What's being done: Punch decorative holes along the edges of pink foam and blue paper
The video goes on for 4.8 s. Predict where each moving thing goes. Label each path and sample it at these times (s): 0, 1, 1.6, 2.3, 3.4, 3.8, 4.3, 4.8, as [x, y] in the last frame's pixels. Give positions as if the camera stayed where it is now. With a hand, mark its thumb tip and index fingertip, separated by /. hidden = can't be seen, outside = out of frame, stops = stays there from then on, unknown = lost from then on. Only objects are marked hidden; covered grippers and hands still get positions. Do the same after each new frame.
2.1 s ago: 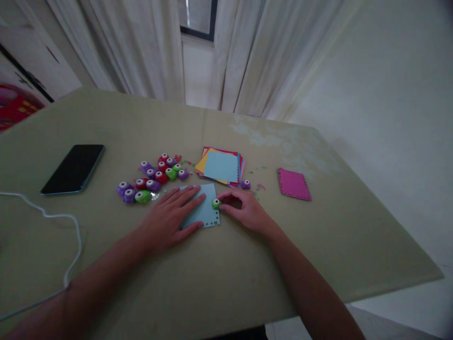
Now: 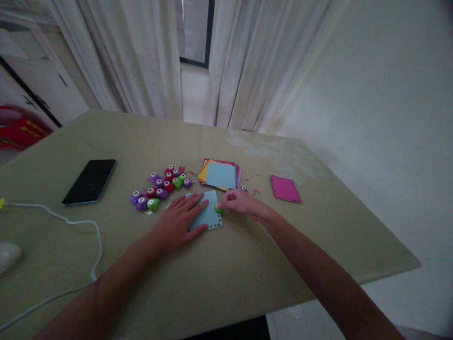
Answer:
green craft punch: [218, 208] [218, 209] [220, 208] [236, 206] [251, 199] stops
purple craft punch: [188, 182] [188, 182] [188, 182] [188, 182] [206, 188] [226, 199] [225, 201] [224, 203]
right hand: [212, 207]/[226, 206] [215, 208]/[226, 205] [218, 203]/[223, 200] [235, 208]/[234, 204] [204, 193]/[205, 186] [224, 206]/[224, 198] [223, 208]/[224, 200] [223, 210]/[222, 202]

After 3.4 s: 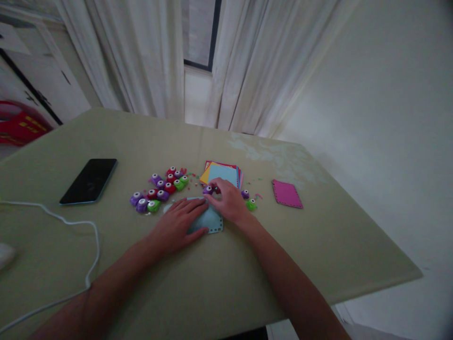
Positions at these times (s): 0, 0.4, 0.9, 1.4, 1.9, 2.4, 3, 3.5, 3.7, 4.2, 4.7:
purple craft punch: [208, 190] [228, 201] [228, 204] [227, 206] [226, 208] [224, 213] [221, 211] stops
right hand: [206, 195]/[208, 188] [226, 209]/[226, 201] [225, 211]/[226, 203] [225, 213]/[224, 205] [223, 215]/[224, 208] [222, 219]/[223, 212] [220, 216]/[221, 210] stops

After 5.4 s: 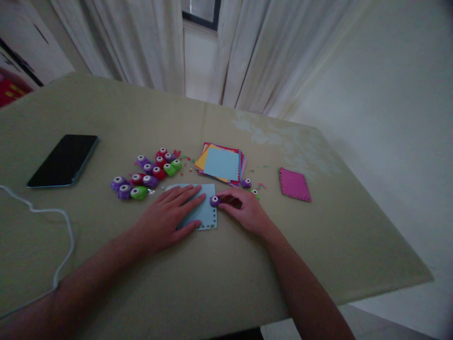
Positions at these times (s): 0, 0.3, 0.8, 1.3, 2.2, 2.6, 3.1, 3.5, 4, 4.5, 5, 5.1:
purple craft punch: [214, 201] [215, 201] [215, 201] [213, 202] [212, 206] [211, 204] [211, 203] [211, 204] [213, 204] [242, 199] [250, 198] [250, 198]
right hand: [219, 205]/[214, 197] [219, 205]/[214, 197] [219, 205]/[217, 195] [212, 198]/[215, 196] [208, 205]/[227, 195] [212, 203]/[225, 196] [213, 203]/[224, 197] [212, 203]/[225, 196] [215, 198]/[223, 187] [243, 196]/[243, 190] [169, 173]/[170, 162] [169, 172]/[169, 163]

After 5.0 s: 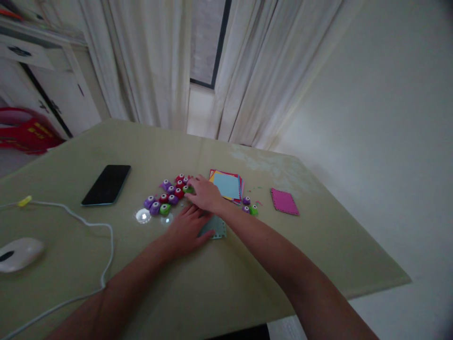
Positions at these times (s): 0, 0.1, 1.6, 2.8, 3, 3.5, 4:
green craft punch: [188, 189] [187, 190] [226, 214] [220, 217] stops
right hand: [186, 194]/[187, 185] [186, 193]/[185, 186] [224, 220]/[224, 213] [223, 222]/[219, 215] stops

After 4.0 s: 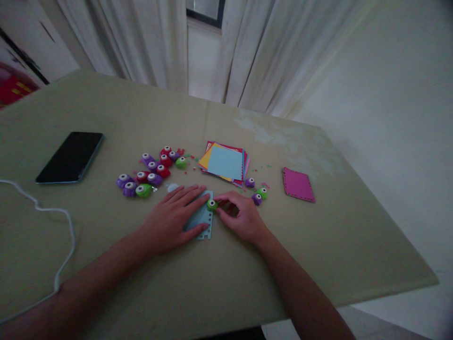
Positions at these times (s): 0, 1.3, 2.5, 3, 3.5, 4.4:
green craft punch: [212, 205] [212, 204] [211, 204] [212, 205] [212, 206] [245, 192]
right hand: [218, 210]/[212, 202] [207, 203]/[214, 200] [207, 204]/[210, 199] [211, 203]/[219, 201] [204, 205]/[221, 202] [234, 191]/[236, 189]

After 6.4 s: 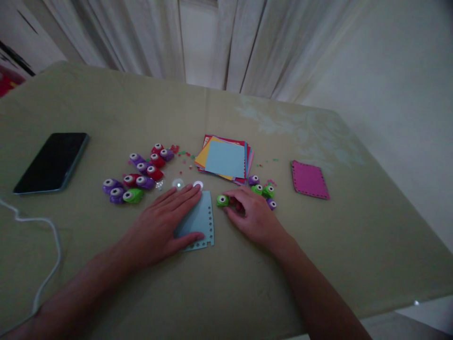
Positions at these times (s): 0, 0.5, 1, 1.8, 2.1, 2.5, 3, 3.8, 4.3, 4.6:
green craft punch: [223, 201] [219, 199] [219, 200] [218, 200] [217, 205] [216, 204] stops
right hand: [226, 207]/[222, 200] [220, 208]/[221, 200] [220, 208]/[221, 201] [220, 209]/[221, 202] [218, 212]/[218, 204] [218, 211]/[216, 200] [217, 211]/[214, 201] [216, 208]/[212, 197] stops

